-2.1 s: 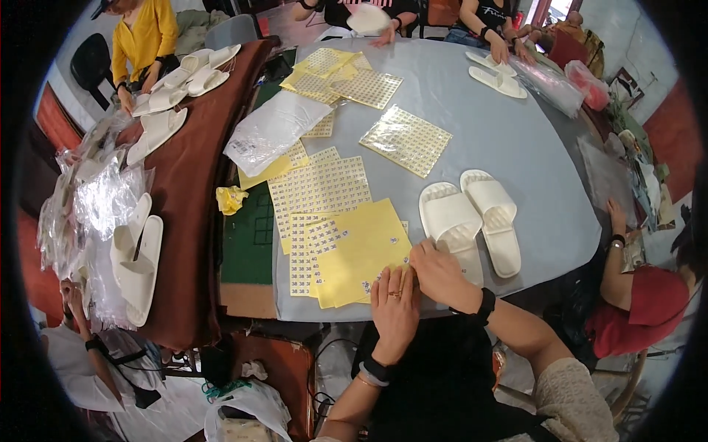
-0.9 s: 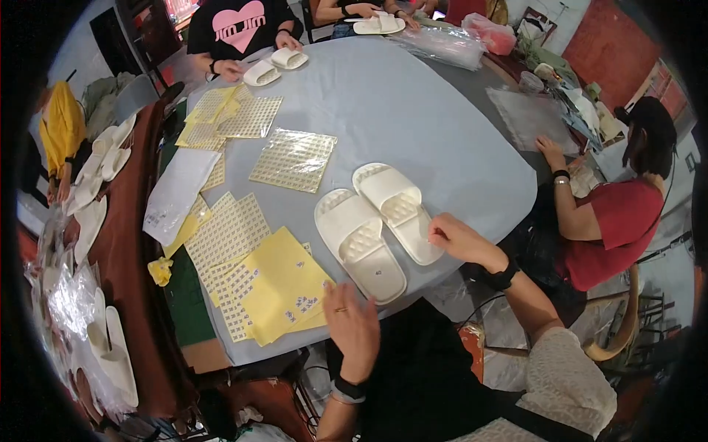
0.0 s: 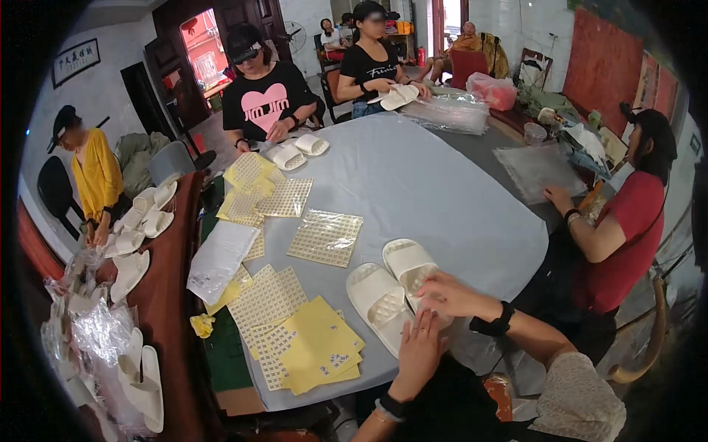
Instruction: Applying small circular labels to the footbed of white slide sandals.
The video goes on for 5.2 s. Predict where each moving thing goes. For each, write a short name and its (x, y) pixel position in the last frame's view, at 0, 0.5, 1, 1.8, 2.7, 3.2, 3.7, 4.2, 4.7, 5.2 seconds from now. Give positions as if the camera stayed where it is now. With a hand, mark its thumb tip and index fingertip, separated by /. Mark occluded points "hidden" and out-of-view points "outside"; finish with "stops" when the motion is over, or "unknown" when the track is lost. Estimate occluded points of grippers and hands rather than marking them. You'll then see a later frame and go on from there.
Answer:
white slide sandal: (383, 308) (392, 319) (496, 187) (475, 212) stops
white slide sandal: (417, 277) (420, 283) (524, 182) (502, 207) stops
left hand: (446, 340)/(435, 313) (365, 348)/(336, 335) (366, 347)/(337, 334) (367, 347)/(337, 332) outside outside outside outside outside outside
right hand: (426, 297)/(422, 292) (396, 314)/(395, 304) (502, 189)/(502, 184) (437, 307)/(432, 288) (473, 336)/(468, 334) (515, 369)/(510, 363) (499, 425)/(496, 416) outside outside outside

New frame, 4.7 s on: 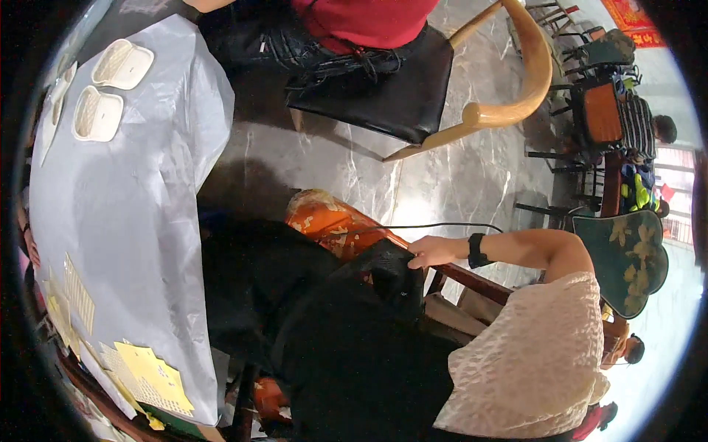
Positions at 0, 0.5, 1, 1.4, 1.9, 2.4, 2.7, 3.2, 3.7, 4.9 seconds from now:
white slide sandal: outside outside outside outside outside (117, 433) (104, 344) (119, 303) (120, 305) (123, 315)
white slide sandal: outside outside outside outside outside (126, 399) (98, 328) (95, 234) (102, 254) (108, 259)
left hand: (313, 368)/(316, 375) (326, 379)/(332, 387) (228, 428)/(230, 430) outside outside (133, 422)/(121, 431) (112, 334)/(102, 333) (171, 326)/(148, 332) (179, 294)/(146, 308) (193, 291)/(161, 272)
right hand: (410, 266)/(419, 262) (401, 277)/(404, 272) (134, 268)/(124, 266) (147, 392)/(141, 395) (174, 362)/(170, 348) (183, 413)/(123, 383) (90, 312)/(57, 274) (135, 248)/(120, 221) (156, 268)/(128, 248) (166, 274)/(140, 257)

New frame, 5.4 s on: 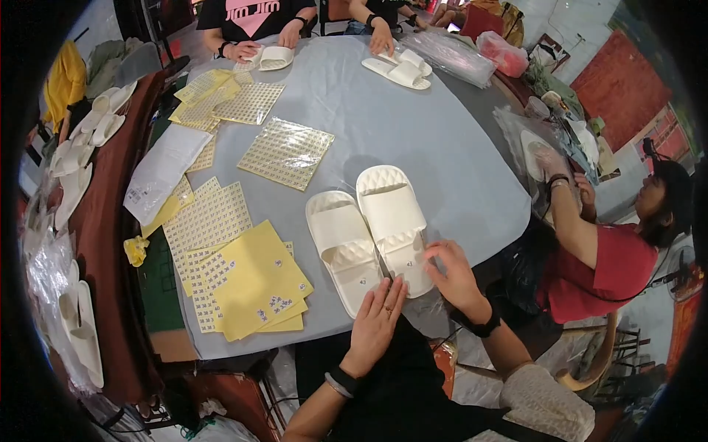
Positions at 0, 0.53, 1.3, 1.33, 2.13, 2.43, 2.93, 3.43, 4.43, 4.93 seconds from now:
left hand: (392, 312)/(404, 285) (393, 312)/(405, 284) (372, 312)/(367, 295) (372, 311)/(367, 294) (350, 283)/(344, 282) (350, 284)/(344, 283) (347, 289)/(342, 288) (350, 289)/(346, 282) (249, 319)/(247, 316) (253, 312)/(249, 310)
right hand: (421, 273)/(425, 257) (414, 262)/(420, 257) (379, 274)/(383, 271) (378, 274)/(382, 271) (366, 281)/(368, 278) (369, 282)/(370, 280) (380, 276)/(379, 276) (382, 272)/(382, 272) (298, 290)/(303, 285) (290, 283)/(294, 272)

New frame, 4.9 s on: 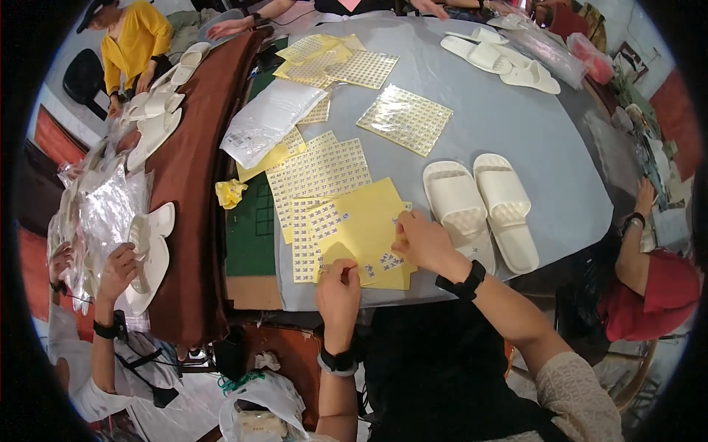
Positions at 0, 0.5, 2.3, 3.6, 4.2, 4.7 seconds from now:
left hand: (353, 269)/(348, 266) (350, 268)/(343, 267) (344, 275)/(335, 272) (428, 297)/(424, 278) (378, 297)/(367, 278) (362, 298)/(326, 281)
right hand: (396, 245)/(403, 234) (424, 244)/(429, 241) (468, 250)/(472, 246) (410, 234)/(410, 229) (405, 230)/(409, 226) (417, 250)/(416, 239)

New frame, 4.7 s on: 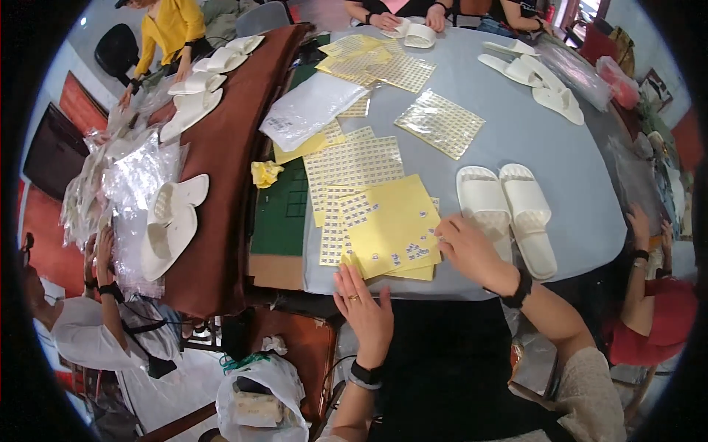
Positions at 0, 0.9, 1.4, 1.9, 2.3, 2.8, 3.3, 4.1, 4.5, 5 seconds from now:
nearly empty yellow label sheet: (391, 225) (409, 205) (427, 177) stops
yellow sheet of size 38 labels: (333, 230) (348, 230) (359, 231) (328, 236) (366, 258) (459, 217) (451, 223) (437, 257) (441, 259) (428, 262)
partly used yellow label sheet: (415, 272) (383, 251) (390, 197) stops
left hand: (382, 289)/(350, 267) (346, 270)/(322, 252) (337, 272)/(311, 265) (256, 274)/(257, 278) (287, 298)/(289, 294) (434, 281)/(436, 267) (439, 271)/(447, 265) (437, 277)/(435, 266) (435, 286)/(431, 274) (411, 286)/(415, 280)
right hand: (441, 247)/(441, 237) (433, 290)/(421, 261) (422, 275)/(420, 242) (413, 298)/(417, 262) (414, 288)/(397, 262) (482, 256)/(494, 222) (484, 257)/(495, 228) (463, 275)/(466, 263) (460, 283)/(469, 271) (487, 283)/(495, 279)

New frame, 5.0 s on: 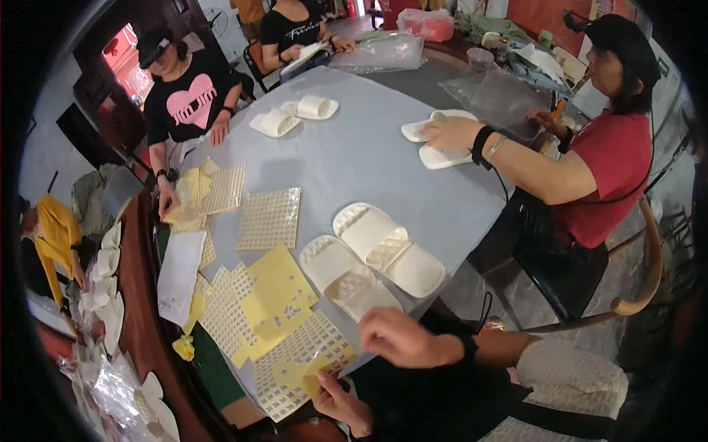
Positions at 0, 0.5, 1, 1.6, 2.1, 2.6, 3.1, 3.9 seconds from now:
yellow sheet of size 38 labels: (301, 365) (289, 369) (300, 372) (316, 344) (316, 355) (315, 355) (274, 380) (289, 334)
left hand: (321, 376)/(326, 365) (315, 386)/(310, 373) (321, 384)/(324, 372) (339, 367)/(346, 357) (346, 372)/(343, 363) (344, 372)/(342, 366) (297, 381)/(289, 372) outside/(345, 429)
right hand: (368, 344)/(370, 337) (420, 272)/(422, 265) (414, 258)/(413, 254) (366, 355)/(366, 349) (359, 364)/(354, 358) (359, 363)/(356, 358) (382, 306)/(389, 302) (383, 285)/(376, 286)

